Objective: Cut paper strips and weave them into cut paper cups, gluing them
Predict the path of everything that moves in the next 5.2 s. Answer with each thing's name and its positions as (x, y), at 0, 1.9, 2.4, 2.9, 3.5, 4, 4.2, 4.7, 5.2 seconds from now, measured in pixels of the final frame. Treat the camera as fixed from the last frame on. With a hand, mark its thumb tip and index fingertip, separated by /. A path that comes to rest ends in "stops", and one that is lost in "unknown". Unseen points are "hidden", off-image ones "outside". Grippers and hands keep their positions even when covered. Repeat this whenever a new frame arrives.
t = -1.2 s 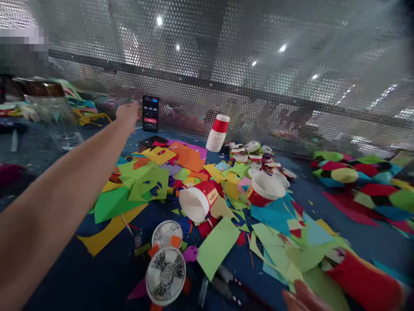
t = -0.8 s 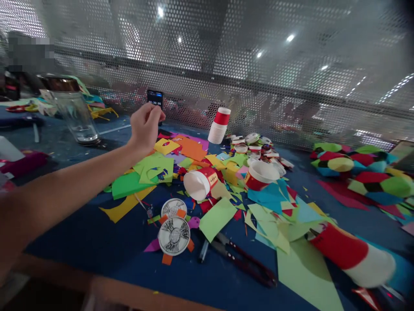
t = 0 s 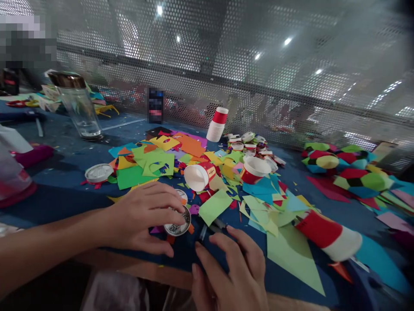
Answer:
round paper cup craft with black drawing and orange tabs: (177, 222) (178, 214) (192, 222) (212, 223) (201, 223) (200, 221) (202, 221) (198, 227) (202, 228)
left hand: (176, 257)/(185, 224) (173, 232)/(181, 190) (191, 238)/(198, 201) (209, 240)/(201, 171) (195, 229)/(200, 192) (194, 230)/(199, 191) (195, 229)/(199, 192) (196, 221)/(192, 210) (186, 252)/(192, 253)

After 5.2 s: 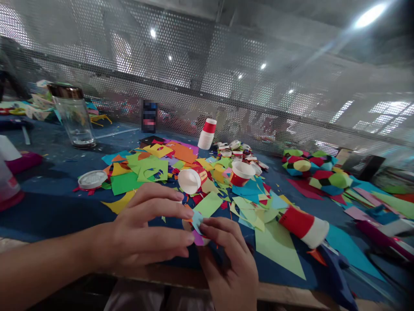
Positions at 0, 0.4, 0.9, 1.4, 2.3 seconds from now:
round paper cup craft with black drawing and orange tabs: (197, 226) (222, 220) (273, 172) (267, 155) (215, 185)
left hand: (184, 244)/(190, 240) (188, 246)/(190, 208) (185, 224)/(190, 211) (183, 218)/(189, 214) (199, 169)/(202, 173)
right hand: (205, 241)/(199, 231) (229, 222)/(231, 214) (275, 160)/(282, 159) (270, 150)/(275, 146) (222, 179)/(215, 163)

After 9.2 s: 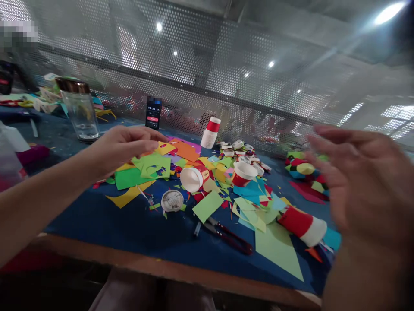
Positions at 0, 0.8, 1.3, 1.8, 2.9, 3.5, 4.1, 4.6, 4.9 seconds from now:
light green paper rectangle: (208, 206) (215, 186) (190, 212) (188, 193) (185, 182) (180, 176) (179, 174) (179, 182) (179, 182)
dark red-handled snips: (229, 237) (229, 237) (229, 237) (229, 237) (229, 237) (234, 228) (210, 227) (202, 224) (201, 224)
left hand: (157, 146)/(144, 161) (161, 163)/(163, 170) (179, 213)/(191, 190) (177, 200)/(181, 179) (177, 182)/(177, 177) (173, 168)/(170, 163) (170, 169)/(161, 163) (171, 175)/(164, 168) (171, 177)/(167, 167)
right hand: (326, 151)/(310, 140) (217, 191)/(220, 200) (180, 217)/(202, 221) (190, 206)/(189, 187) (207, 211)/(227, 166) (234, 231)/(235, 229) (207, 217)/(199, 224) (197, 218)/(193, 230) (198, 219)/(194, 232)

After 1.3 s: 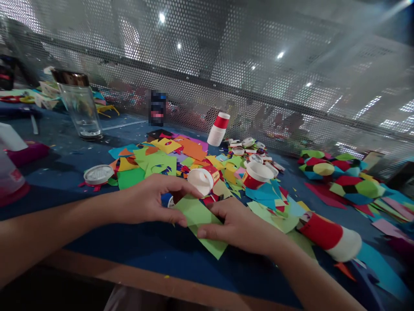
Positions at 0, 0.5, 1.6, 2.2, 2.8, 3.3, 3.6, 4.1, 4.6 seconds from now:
light green paper rectangle: (202, 223) (198, 200) (196, 188) (190, 181) (191, 182) (191, 191) (191, 192) (194, 191) (194, 192)
dark red-handled snips: (242, 248) (242, 248) (242, 248) (250, 240) (226, 243) (217, 239) (215, 239) (219, 239) (218, 237)
left hand: (189, 225)/(201, 197) (186, 209)/(190, 183) (187, 188)/(186, 181) (181, 171)/(177, 164) (179, 174)/(168, 166) (180, 181)/(172, 172) stops
right hand: (190, 229)/(215, 233) (199, 214)/(199, 191) (222, 224)/(247, 171) (250, 244)/(251, 241) (223, 232)/(211, 237) (211, 233)/(205, 244) (212, 234)/(206, 246) (216, 231)/(205, 244) (216, 233)/(209, 248)

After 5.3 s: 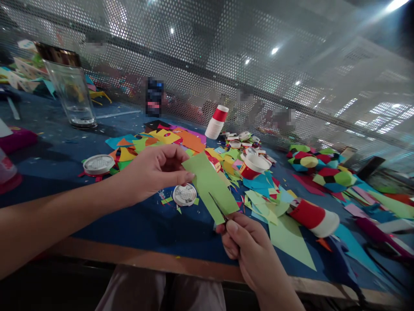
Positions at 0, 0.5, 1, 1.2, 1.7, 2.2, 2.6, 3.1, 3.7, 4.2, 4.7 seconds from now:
light green paper rectangle: (210, 187) (213, 194) (214, 199) (217, 197) (216, 202) (217, 206) (217, 207) (220, 205) (264, 213) stops
narrow light green paper strip: hidden hidden hidden hidden hidden hidden hidden (204, 219) (205, 198) (209, 190) (216, 172)
dark red-handled snips: (223, 216) (220, 215) (218, 216) (220, 213) (218, 212) (212, 211) (208, 209) (203, 206) (233, 205) (257, 201) (235, 211)
left hand: (195, 179)/(186, 168) (198, 186)/(193, 167) (199, 190)/(202, 159) (202, 191)/(197, 172) (201, 200)/(196, 211) (196, 206)/(199, 215) (195, 207)/(194, 218) (196, 211)/(189, 223) (196, 192)/(196, 197) (200, 191)/(198, 196) (199, 175)/(195, 173)
right hand: (221, 217)/(215, 232) (218, 217)/(216, 232) (215, 216)/(215, 232) (216, 214)/(217, 230) (216, 212)/(210, 226) (213, 214)/(210, 225) (209, 211)/(205, 218) (205, 208)/(202, 216) (240, 193)/(224, 202) (232, 194)/(236, 201) (238, 196)/(222, 202)

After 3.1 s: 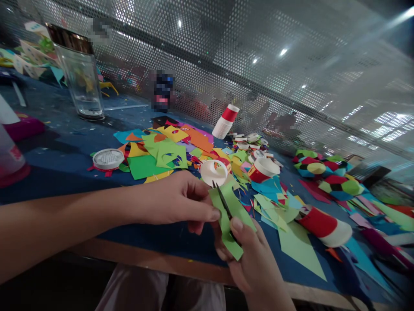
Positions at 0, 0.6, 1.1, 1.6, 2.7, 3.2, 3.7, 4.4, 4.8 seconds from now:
light green paper rectangle: (235, 210) (295, 224) stops
narrow light green paper strip: (226, 226) (224, 203) (226, 194) (236, 176) (234, 174) (236, 171) (238, 200) (233, 202) (231, 206)
dark red-handled snips: (229, 213) (256, 214) (277, 210) (254, 219) (259, 228) (259, 229) (262, 228) (272, 219) (264, 218)
left hand: (217, 217)/(208, 229) (215, 196)/(213, 201) (218, 195)/(213, 200) (218, 179)/(212, 175) (212, 177)/(211, 175) (210, 175)/(213, 173) (214, 191)/(217, 192) (213, 189)/(217, 186) (216, 202)/(218, 194)
right hand: (228, 215)/(220, 222) (262, 200)/(240, 208) (253, 201)/(254, 207) (261, 204)/(238, 207) (261, 216)/(235, 216) (263, 218)/(235, 223) (267, 218)/(238, 224) (263, 211)/(254, 214) (246, 215)/(245, 228)

